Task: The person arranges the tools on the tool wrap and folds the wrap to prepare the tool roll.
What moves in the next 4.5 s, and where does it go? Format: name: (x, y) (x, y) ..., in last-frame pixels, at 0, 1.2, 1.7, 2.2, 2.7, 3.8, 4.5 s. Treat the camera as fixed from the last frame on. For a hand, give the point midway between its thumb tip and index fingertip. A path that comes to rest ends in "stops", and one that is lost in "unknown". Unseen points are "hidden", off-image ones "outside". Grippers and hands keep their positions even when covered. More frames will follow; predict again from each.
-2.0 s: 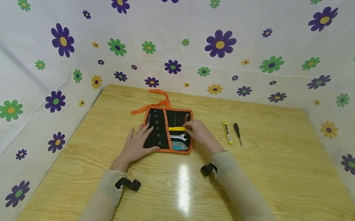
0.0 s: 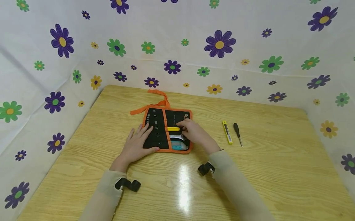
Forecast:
yellow blade case with black label: (227, 132) (226, 129) (227, 129) (218, 129) (204, 123) (177, 122) (174, 123)
right hand: (181, 128) (224, 131) (226, 132) (220, 129) (208, 122) (184, 118) (181, 122)

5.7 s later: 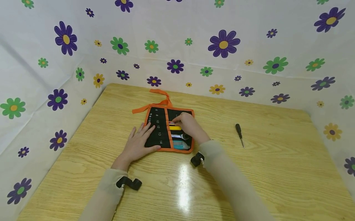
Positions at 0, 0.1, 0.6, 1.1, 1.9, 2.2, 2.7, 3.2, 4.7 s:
black-handled screwdriver: (240, 133) (240, 133) (240, 133) (240, 133) (240, 133) (240, 133) (241, 134) (242, 134) (192, 120)
right hand: (175, 122) (174, 122) (176, 122) (187, 123) (228, 129) (239, 132) (242, 141) (243, 142) (201, 115)

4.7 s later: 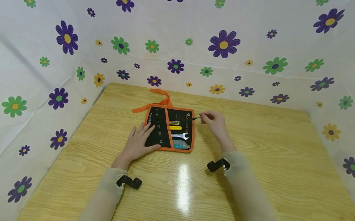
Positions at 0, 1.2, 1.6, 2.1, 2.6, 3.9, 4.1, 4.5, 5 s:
black-handled screwdriver: (192, 119) (179, 116) (178, 116) (174, 117) (170, 117) (174, 119) stops
right hand: (201, 115) (188, 114) (187, 114) (181, 116) (173, 117) (174, 140) (175, 137) (177, 133) (178, 135)

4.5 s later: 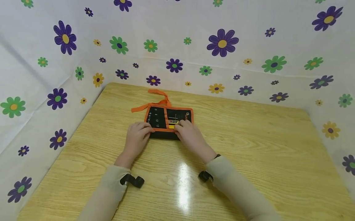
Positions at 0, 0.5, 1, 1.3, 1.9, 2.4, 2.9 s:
black tool wrap with orange trim: (169, 123) (169, 123) (171, 123) (170, 123) (170, 123) (173, 130) hidden
left hand: (154, 130) (159, 133) (161, 127) (162, 122) (163, 124) (165, 124) unknown
right hand: (176, 132) (177, 134) (183, 129) (181, 124) (182, 126) (186, 127) unknown

